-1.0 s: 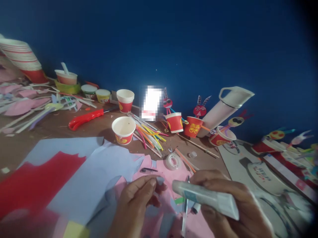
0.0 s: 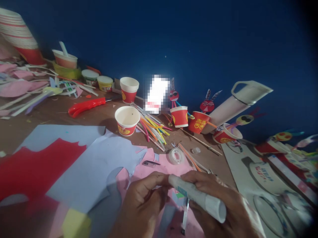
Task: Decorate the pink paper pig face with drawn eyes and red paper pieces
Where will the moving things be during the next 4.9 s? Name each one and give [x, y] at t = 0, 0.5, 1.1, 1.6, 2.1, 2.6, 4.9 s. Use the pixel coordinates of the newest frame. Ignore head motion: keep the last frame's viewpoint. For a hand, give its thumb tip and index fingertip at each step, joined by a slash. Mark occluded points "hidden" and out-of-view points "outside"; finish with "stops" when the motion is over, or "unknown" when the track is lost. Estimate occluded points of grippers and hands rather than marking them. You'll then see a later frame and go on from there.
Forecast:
white glue tube: [197, 197] [197, 194] [199, 189] [194, 193] [199, 190] [198, 194] [165, 181]
tiny pale blue paper piece: hidden hidden hidden [170, 171] hidden hidden [176, 207]
left hand: [170, 188]/[180, 182] [166, 185]/[172, 175] [171, 184]/[174, 176] [170, 187]/[172, 174] [174, 180]/[176, 176] [172, 177]/[171, 186] [181, 206]/[179, 207]
right hand: [190, 201]/[195, 187] [192, 197]/[195, 183] [192, 194]/[196, 178] [188, 197]/[191, 187] [192, 195]/[195, 180] [190, 200]/[195, 183] [177, 203]/[161, 221]

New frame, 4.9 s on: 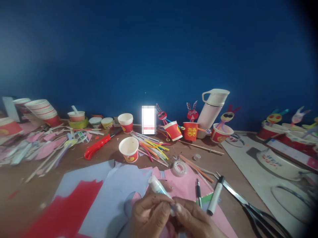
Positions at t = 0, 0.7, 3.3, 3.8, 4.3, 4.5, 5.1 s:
white glue tube: [160, 190] [166, 194] hidden [182, 207] [188, 173] [197, 152] [197, 154]
small clear glue cap: [197, 157] [197, 157] [192, 177] [188, 198] hidden hidden hidden
tiny pale blue paper piece: [173, 209] [176, 207] hidden hidden hidden [172, 198] [175, 197]
right hand: [173, 206]/[170, 227] [178, 208]/[173, 218] [194, 176]/[187, 171] [190, 202]/[183, 195] [201, 166]/[196, 165] [206, 151]/[200, 147] [202, 172]/[197, 173]

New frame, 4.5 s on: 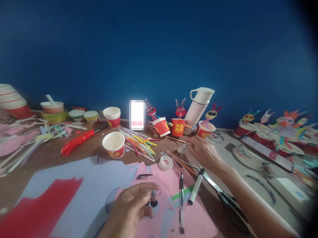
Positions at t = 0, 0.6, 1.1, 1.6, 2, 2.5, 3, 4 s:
tiny pale blue paper piece: [155, 192] [158, 191] [163, 200] [171, 195] [161, 201] [158, 205] [159, 199] [152, 214]
left hand: [153, 187]/[156, 191] [155, 191]/[157, 194] [163, 198]/[164, 196] [151, 202]/[150, 206] [158, 205]/[158, 209] [154, 206]/[152, 217] [138, 209]/[143, 210] [137, 212]/[131, 228]
right hand: [190, 146]/[185, 143] [185, 166]/[181, 167] [177, 198]/[168, 200] [170, 195]/[173, 202] [162, 200]/[167, 208] [162, 202]/[164, 209] [161, 201]/[163, 210] [154, 213]/[159, 226]

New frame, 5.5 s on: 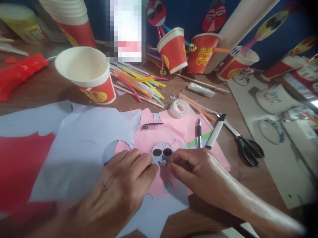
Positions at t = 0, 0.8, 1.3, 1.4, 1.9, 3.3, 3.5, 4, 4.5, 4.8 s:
left hand: [147, 172]/[156, 176] [148, 171]/[159, 172] [148, 169]/[162, 169] [148, 169]/[162, 170] [149, 168]/[161, 169] [151, 169]/[160, 169] [151, 170]/[161, 168] [149, 169]/[160, 171] [148, 174]/[167, 163] [151, 173]/[165, 163]
right hand: [173, 166]/[174, 176] [174, 166]/[172, 173] [175, 167]/[173, 174] [174, 166]/[174, 174] [174, 167]/[174, 172] [192, 168]/[180, 167] [186, 175]/[169, 170] [182, 174]/[167, 171] [181, 172]/[170, 170] [179, 174]/[172, 173]

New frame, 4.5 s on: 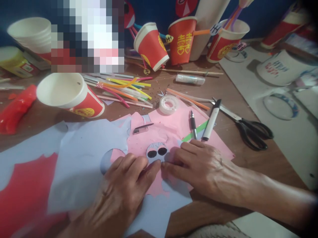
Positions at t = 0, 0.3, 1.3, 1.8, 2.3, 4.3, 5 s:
left hand: [144, 176]/[161, 163] [146, 176]/[160, 163] [134, 162]/[139, 164] [138, 174]/[155, 153] [136, 176]/[152, 153] [124, 168]/[132, 174] [106, 137]/[114, 144]
right hand: [177, 170]/[166, 169] [175, 172]/[169, 171] [181, 145]/[179, 149] [164, 158]/[162, 162] [165, 158]/[161, 162] [214, 116]/[216, 119] [152, 112]/[150, 120]

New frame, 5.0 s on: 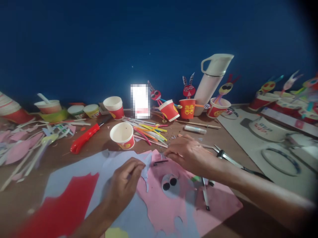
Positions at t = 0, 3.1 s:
left hand: [141, 165]/[143, 171] [46, 215]/[43, 203]

